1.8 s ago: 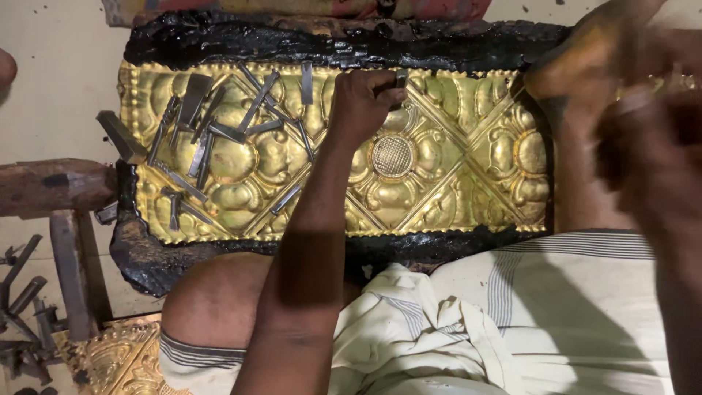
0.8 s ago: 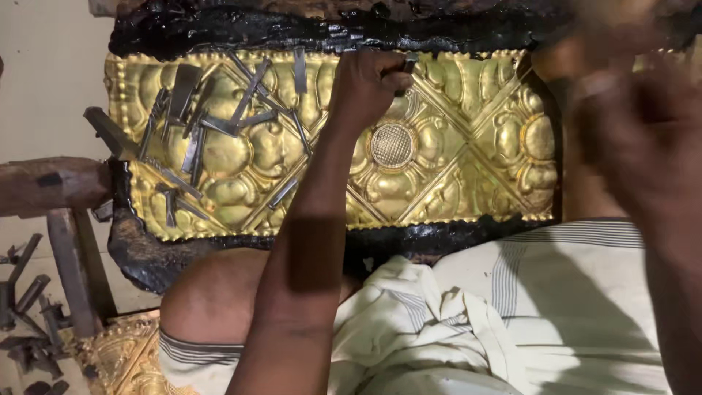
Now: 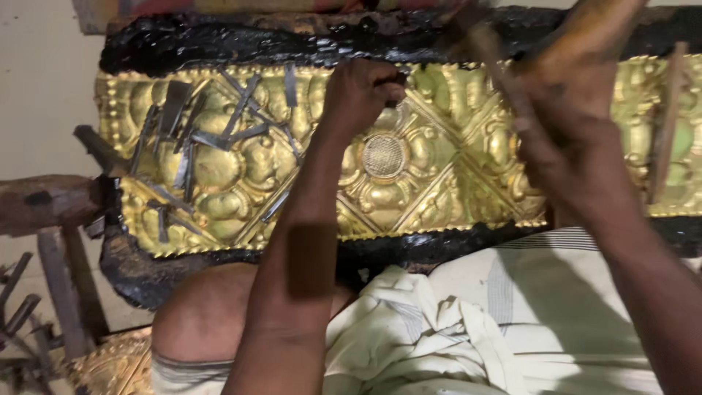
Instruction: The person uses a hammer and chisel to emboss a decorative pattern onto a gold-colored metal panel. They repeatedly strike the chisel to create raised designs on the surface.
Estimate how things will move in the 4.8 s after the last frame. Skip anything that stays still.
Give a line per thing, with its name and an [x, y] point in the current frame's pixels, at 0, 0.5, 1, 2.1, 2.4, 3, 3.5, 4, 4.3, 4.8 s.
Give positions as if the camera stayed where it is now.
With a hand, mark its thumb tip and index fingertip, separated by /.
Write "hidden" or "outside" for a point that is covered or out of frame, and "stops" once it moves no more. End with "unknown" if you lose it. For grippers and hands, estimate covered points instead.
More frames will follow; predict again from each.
ball-peen hammer with wooden handle: [499, 72] [585, 58] [648, 71] [507, 162] [536, 127] [666, 160] [659, 140] [496, 112] [633, 134] [456, 151]
narrow steel chisel: [399, 78] [405, 74] [413, 80] [393, 80] [396, 83] [399, 85] [401, 89] [398, 94] [399, 97] [389, 109]
left hand: [404, 84]/[401, 86] [406, 86]/[403, 86] [410, 89]/[408, 89] [403, 93]/[391, 83] [403, 96]/[390, 82] [400, 96]/[391, 83] [401, 100]/[395, 93] [399, 103]/[392, 98] [401, 105]/[396, 101] [389, 110]/[396, 101]
right hand: [558, 116]/[561, 91] [581, 107]/[576, 127] [566, 127]/[584, 82] [504, 223]/[519, 186] [536, 177]/[548, 139] [583, 135]/[582, 124] [532, 154]/[562, 100] [513, 168]/[525, 133] [543, 196]/[562, 160] [481, 200]/[501, 159]

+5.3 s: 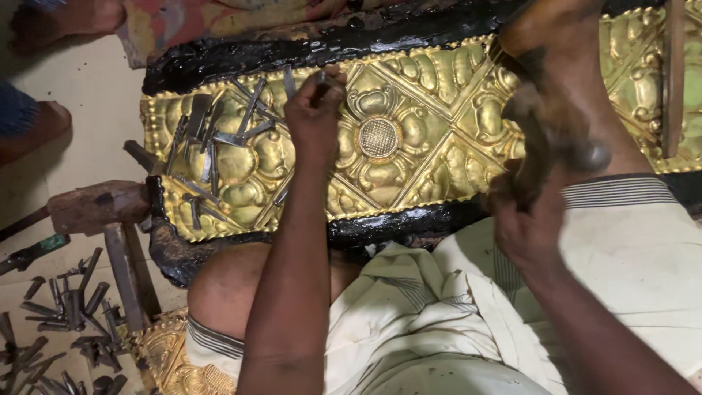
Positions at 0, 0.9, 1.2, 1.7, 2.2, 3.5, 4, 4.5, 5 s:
ball-peen hammer with wooden handle: [540, 159] [491, 75] [421, 122] [577, 77] [519, 123] [473, 139] [460, 130] [460, 142] [423, 133]
narrow steel chisel: [320, 83] [377, 93] [376, 92] [374, 97] [379, 94] [366, 108] [371, 114] stops
left hand: [341, 90]/[337, 71] [380, 100]/[381, 87] [378, 101]/[380, 86] [376, 100]/[380, 87] [374, 101]/[383, 84] [365, 103]/[375, 94] [363, 109]/[381, 98] [370, 108]/[378, 96] [362, 111]/[385, 97]
right hand: [490, 180]/[500, 165] [499, 157]/[502, 128] [444, 169]/[448, 126] [509, 167]/[549, 110] [482, 187]/[486, 134] [481, 186]/[495, 151] [474, 181]/[489, 149] [474, 183]/[481, 146] [451, 172]/[445, 139]

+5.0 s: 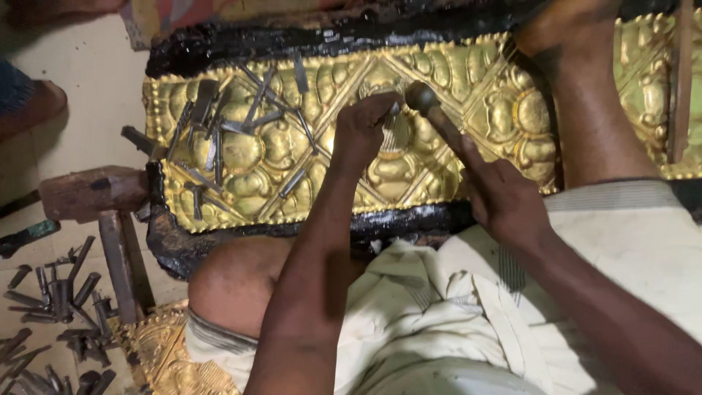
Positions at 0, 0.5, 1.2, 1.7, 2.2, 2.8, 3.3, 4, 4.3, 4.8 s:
ball-peen hammer with wooden handle: [445, 128] [464, 114] [539, 117] [658, 52] [637, 56] [463, 96] [494, 86] [453, 119] [441, 135] [455, 127]
narrow steel chisel: [393, 109] [398, 100] [386, 83] [402, 74] [403, 83] [403, 89] [392, 84] [398, 106] stops
left hand: [380, 106]/[405, 93] [377, 115]/[403, 91] [391, 89]/[398, 74] [411, 82]/[402, 78] [410, 88]/[406, 80] [405, 97]/[408, 87] [390, 98]/[397, 90] [394, 102]/[400, 90] [389, 107]/[400, 96] [391, 109]/[399, 98]
right hand: [470, 169]/[468, 135] [482, 173]/[489, 136] [534, 168]/[559, 129] [626, 118]/[604, 110] [551, 127]/[561, 78] [488, 156]/[480, 113] [505, 154]/[514, 118] [481, 175]/[480, 127] [476, 181]/[464, 134] [477, 185]/[480, 148]

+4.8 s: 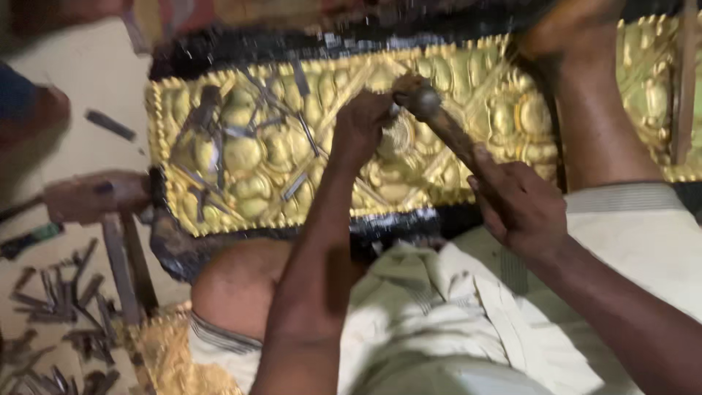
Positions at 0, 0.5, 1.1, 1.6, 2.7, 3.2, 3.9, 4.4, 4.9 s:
ball-peen hammer with wooden handle: [451, 134] [445, 155] [525, 122] [535, 95] [488, 75] [549, 85] [513, 112] [551, 105] [528, 54]
narrow steel chisel: [393, 110] [391, 122] [367, 66] [399, 61] [409, 76] [411, 72] [415, 98] [344, 49] [386, 68]
left hand: [386, 114]/[394, 103] [387, 118]/[405, 111] [381, 76]/[375, 58] [408, 69]/[400, 75] [414, 81]/[406, 70] [412, 89]/[409, 76] [409, 104]/[413, 91] [363, 58]/[354, 41] [393, 76]/[388, 68]
right hand: [474, 191]/[476, 156] [473, 197]/[472, 165] [521, 179]/[541, 142] [535, 151]/[560, 112] [518, 124]/[523, 97] [538, 133]/[552, 97] [503, 168]/[520, 134] [536, 157]/[560, 119] [538, 111]/[551, 70]

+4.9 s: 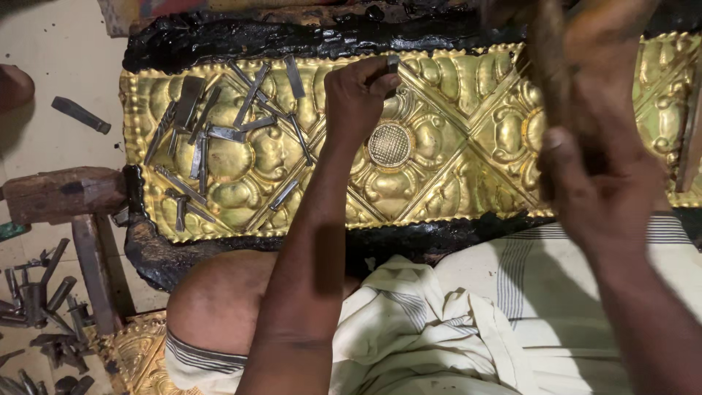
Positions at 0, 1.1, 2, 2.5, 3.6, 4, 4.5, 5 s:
ball-peen hammer with wooden handle: [551, 66] [516, 49] [642, 66] [640, 53] [492, 108] [536, 124] [514, 157] [481, 200]
narrow steel chisel: [391, 65] [391, 72] [403, 64] [414, 62] [429, 79] [431, 90] [429, 107] [407, 91]
left hand: [397, 74]/[392, 64] [396, 75]/[394, 67] [406, 76]/[402, 74] [413, 79]/[411, 64] [424, 90]/[428, 80] [412, 90]/[431, 91] [401, 97]/[432, 96] outside
right hand: [556, 130]/[573, 85] [534, 104]/[536, 82] [576, 89]/[592, 38] [570, 82]/[593, 24] [514, 162]/[527, 121] [502, 194]/[525, 153] [479, 210]/[507, 177] [497, 242]/[487, 212]

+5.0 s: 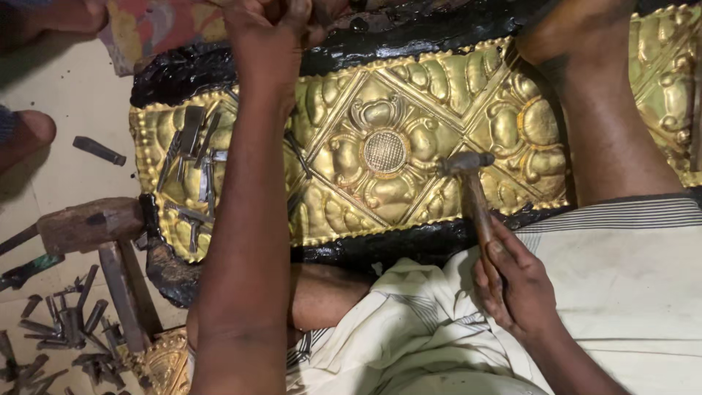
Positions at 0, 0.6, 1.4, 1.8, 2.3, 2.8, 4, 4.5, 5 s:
ball-peen hammer with wooden handle: [476, 203] [483, 206] [484, 207] [478, 205] [473, 205] [477, 208] [486, 202] [479, 178] [478, 149]
narrow steel chisel: [395, 102] [367, 86] [367, 86] [367, 86] [367, 86] hidden hidden hidden hidden
flat steel chisel: [284, 102] [284, 102] [284, 102] [284, 102] [276, 77] [364, 75] [395, 76] [406, 89] [406, 91]
left hand: outside [338, 72]/[341, 74] [321, 164]/[304, 123] [242, 144]/[242, 137] [293, 81]/[291, 71] [379, 82]/[360, 75] [395, 87]/[404, 70] [404, 94]/[415, 84] [406, 94]/[415, 86]
right hand: [494, 244]/[484, 214] [484, 253]/[491, 218] [481, 255]/[495, 219] [472, 255]/[489, 219] [465, 255]/[484, 219] [465, 258]/[488, 221] [475, 240]/[470, 248] [458, 230]/[467, 230] [462, 203]/[478, 205]

